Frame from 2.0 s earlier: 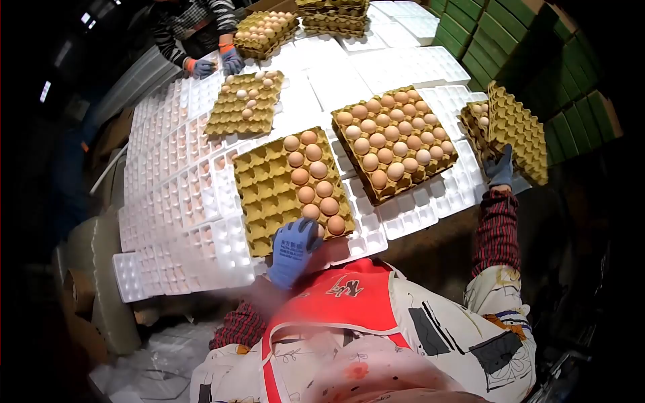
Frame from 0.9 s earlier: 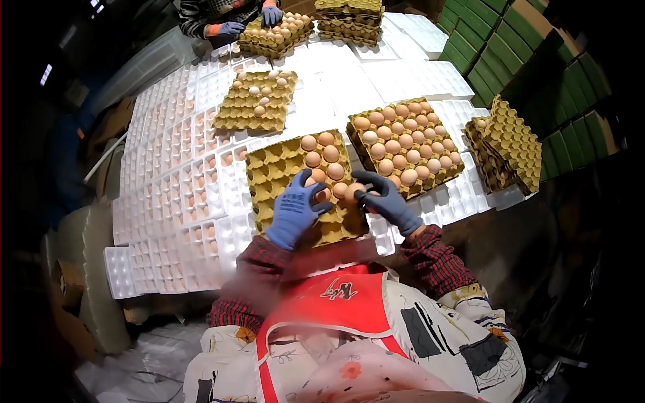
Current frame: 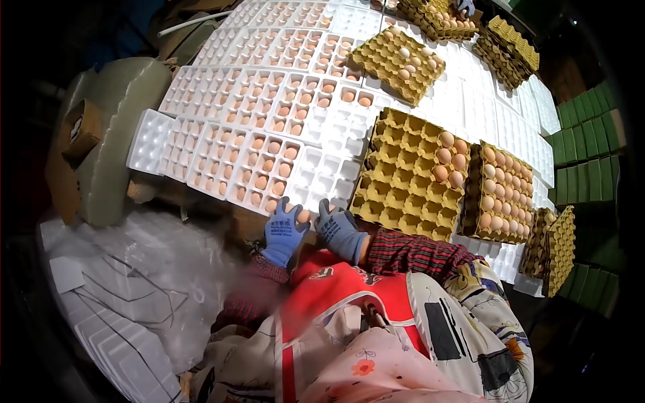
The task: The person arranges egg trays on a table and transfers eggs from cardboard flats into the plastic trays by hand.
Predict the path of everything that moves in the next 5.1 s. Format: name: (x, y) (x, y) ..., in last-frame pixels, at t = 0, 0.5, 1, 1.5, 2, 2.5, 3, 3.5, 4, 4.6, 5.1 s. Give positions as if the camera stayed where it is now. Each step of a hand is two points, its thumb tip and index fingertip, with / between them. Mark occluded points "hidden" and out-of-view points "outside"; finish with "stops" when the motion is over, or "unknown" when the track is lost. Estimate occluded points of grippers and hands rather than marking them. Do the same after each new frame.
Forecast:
yellow cardboard egg flat: (413, 173) (413, 173) (413, 173) (413, 173) (413, 173) (413, 173) (413, 173) (410, 179) (577, 231) (563, 250) (563, 250)
handful of brown eggs: (295, 213) (288, 210) hidden hidden hidden (306, 221) (306, 221) hidden hidden hidden hidden
handful of brown eggs: (443, 155) (443, 155) (443, 155) (443, 152) (434, 132) (314, 168) (297, 162) hidden hidden hidden hidden
handful of brown eggs: (459, 162) (459, 162) (459, 162) (458, 158) (461, 147) (347, 162) (332, 166) hidden hidden hidden hidden
handful of brown eggs: hidden hidden hidden hidden hidden hidden hidden hidden hidden (440, 221) (431, 206)
left hand: (307, 224)/(301, 207) (294, 203)/(295, 191) (397, 176)/(399, 158) (451, 163)/(451, 151) (449, 143)/(448, 130) (323, 174)/(318, 156) (306, 152)/(307, 139) (358, 172)/(359, 153) (439, 221)/(441, 194) (433, 244)/(441, 227) (436, 216)/(437, 205)
right hand: (320, 236)/(317, 217) (311, 214)/(309, 192) (453, 188)/(457, 171) (459, 167)/(464, 153) (463, 151)/(463, 144) (356, 165)/(349, 152) (325, 172)/(324, 154) (449, 213)/(466, 205) (557, 258)/(555, 257) (531, 240)/(526, 240) (451, 231)/(456, 219)

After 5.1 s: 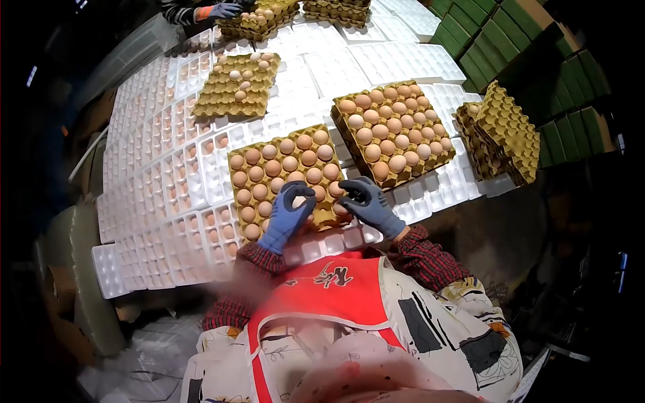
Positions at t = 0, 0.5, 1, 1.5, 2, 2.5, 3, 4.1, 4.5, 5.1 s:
handful of brown eggs: (299, 201) (289, 182) (290, 171) (209, 195) (192, 197) (191, 183) hidden hidden hidden hidden
handful of brown eggs: (343, 205) (345, 197) (344, 169) (320, 162) (209, 167) (198, 174) hidden hidden hidden hidden
handful of brown eggs: hidden hidden hidden hidden hidden hidden (240, 228) (274, 221) (280, 253) (291, 252)
handful of brown eggs: hidden hidden hidden hidden hidden hidden (261, 225) (299, 203) (321, 249) (368, 237)
left hand: (315, 204)/(311, 194) (302, 187)/(300, 166) (295, 178)/(287, 164) (218, 197)/(207, 189) (196, 196)/(193, 186) (201, 175)/(194, 165) (247, 238)/(244, 218) (284, 240)/(281, 218) (291, 267)/(289, 250) (348, 252)/(355, 241)
right hand: (343, 207)/(341, 193) (348, 200)/(346, 188) (343, 179)/(338, 159) (321, 173)/(316, 153) (210, 172)/(206, 169) (207, 185)/(207, 171) (269, 233)/(263, 218) (300, 216)/(302, 197) (317, 258)/(326, 240) (370, 225)/(371, 211)

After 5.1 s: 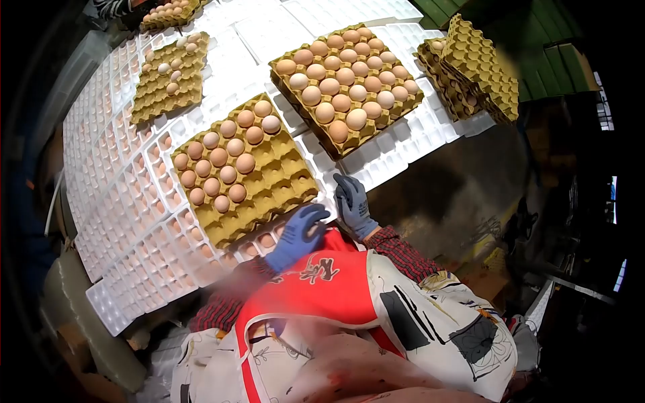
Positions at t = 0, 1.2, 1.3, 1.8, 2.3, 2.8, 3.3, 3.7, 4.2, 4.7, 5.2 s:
handful of brown eggs: hidden (238, 168) (233, 163) (208, 132) (164, 132) (163, 158) (153, 147) hidden hidden hidden hidden
handful of brown eggs: hidden (248, 121) (252, 129) (263, 99) (214, 101) (204, 111) (206, 114) (206, 114) (206, 114) hidden hidden
handful of brown eggs: hidden hidden hidden hidden hidden hidden (191, 168) (199, 181) (210, 155) (197, 136) (157, 124)
handful of brown eggs: hidden hidden hidden hidden hidden hidden (214, 161) (222, 144) (243, 104) (226, 88) (171, 108)
left hand: (321, 229)/(325, 216) (246, 177)/(237, 156) (249, 176)/(244, 153) (234, 137)/(225, 123) (177, 136)/(170, 128) (173, 155)/(172, 143) (178, 156)/(176, 148) (210, 197)/(207, 182) (217, 165)/(215, 148) (214, 144)/(203, 133) (163, 123)/(157, 116)
right hand: (341, 193)/(337, 177) (247, 130)/(245, 121) (251, 142)/(247, 134) (262, 109)/(257, 101) (210, 109)/(222, 99) (193, 110)/(196, 100) (220, 167)/(213, 152) (220, 148)/(219, 139) (239, 122)/(233, 101) (220, 103)/(226, 86) (170, 111)/(177, 95)

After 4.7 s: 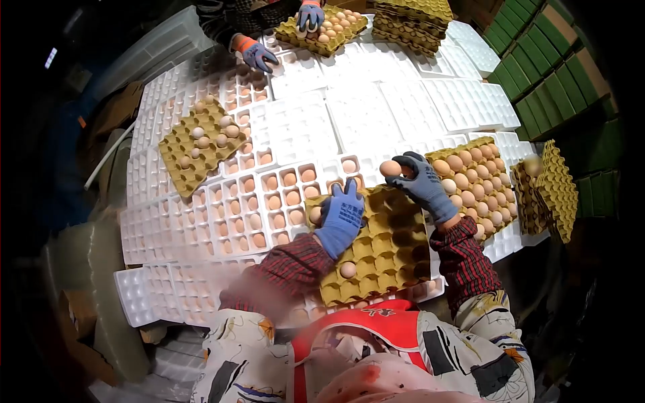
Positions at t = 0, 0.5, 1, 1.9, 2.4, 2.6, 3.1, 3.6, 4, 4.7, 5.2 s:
yellow cardboard egg flat: (369, 245) (369, 245) (369, 245) (369, 245) (369, 245) (369, 245) (369, 245) (369, 245) (376, 238) (556, 181) (559, 189)
handful of brown eggs: (343, 196) (282, 154) (272, 145) hidden hidden hidden hidden hidden hidden hidden hidden
handful of brown eggs: (396, 169) (309, 148) (322, 135) (323, 141) (323, 141) (323, 141) hidden hidden hidden hidden hidden
handful of brown eggs: hidden (322, 237) (322, 237) (321, 235) (317, 248) (312, 252) (317, 146) (343, 121) hidden hidden hidden
handful of brown eggs: hidden (340, 226) (340, 226) (342, 227) (352, 250) (348, 265) (380, 162) (377, 156) hidden hidden hidden
left hand: (360, 213)/(354, 198) (292, 157)/(285, 146) (279, 136)/(271, 121) (325, 243)/(324, 223) (332, 267)/(330, 247) (326, 262)/(326, 244) (323, 154)/(321, 139) (359, 115)/(357, 99) (382, 120)/(377, 103) (346, 247)/(334, 222) (399, 293)/(396, 278)
right hand: (387, 181)/(392, 164) (308, 151)/(316, 135) (322, 141)/(322, 124) (347, 233)/(340, 214) (353, 272)/(350, 261) (350, 263)/(354, 251) (374, 163)/(380, 155) (372, 161)/(373, 143) (422, 258)/(429, 234) (577, 215)/(580, 209) (528, 240)/(534, 226)

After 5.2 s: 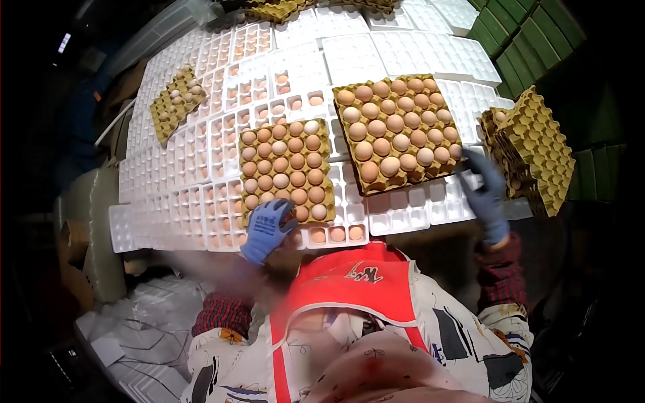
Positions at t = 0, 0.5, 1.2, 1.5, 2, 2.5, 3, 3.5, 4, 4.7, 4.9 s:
handful of brown eggs: (286, 213) (279, 201) (260, 175) (286, 175) (221, 167) (236, 116) (304, 60) (300, 68) (300, 68) hidden hidden
handful of brown eggs: (317, 205) (326, 198) (309, 173) (318, 171) (300, 107) (301, 90) hidden hidden hidden hidden hidden
handful of brown eggs: hidden hidden hidden hidden hidden hidden hidden hidden (276, 142) (270, 124) (279, 126)
handful of pale and brown eggs: hidden hidden hidden hidden hidden hidden hidden hidden (313, 141) (290, 111) (310, 120)
left hand: (294, 221)/(291, 205) (290, 210)/(287, 195) (267, 175)/(278, 161) (296, 187)/(294, 175) (231, 174)/(224, 166) (244, 113)/(245, 104) (319, 60)/(316, 55) (304, 115)/(307, 104) (285, 148)/(286, 140) (281, 127)/(286, 116) (294, 135)/(293, 122)
right hand: (458, 179)/(463, 158) (318, 203)/(319, 191) (309, 178)/(307, 162) (323, 182)/(317, 168) (293, 113)/(302, 106) (297, 84)/(299, 78) (305, 182)/(309, 166) (313, 186)/(312, 168) (304, 144)/(310, 137) (290, 111)/(291, 103) (310, 126)/(311, 119)

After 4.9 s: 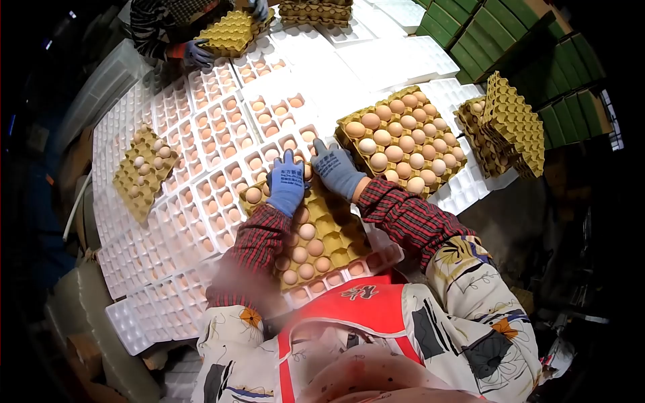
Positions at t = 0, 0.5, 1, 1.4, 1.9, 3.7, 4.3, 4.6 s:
yellow cardboard egg flat: (305, 226) (305, 226) (305, 226) (305, 226) (305, 226) (305, 224) (219, 264) (195, 267)
handful of brown eggs: (286, 173) (281, 179) (400, 260) (410, 233) (392, 242) hidden hidden hidden
handful of pale and brown eggs: (319, 159) (315, 153) (450, 237) (428, 229) (422, 213) hidden hidden hidden
left hand: (304, 179)/(299, 165) (283, 183)/(291, 177) (400, 269)/(400, 250) (409, 245)/(411, 231) (381, 224)/(374, 220) (270, 248)/(274, 244) (203, 311)/(200, 299) (200, 308)/(199, 299)
right hand: (321, 166)/(319, 159) (318, 155)/(314, 149) (450, 236)/(440, 229) (424, 239)/(427, 222) (422, 218)/(425, 202) (342, 215)/(345, 196) (237, 245)/(233, 234) (201, 236)/(193, 225)

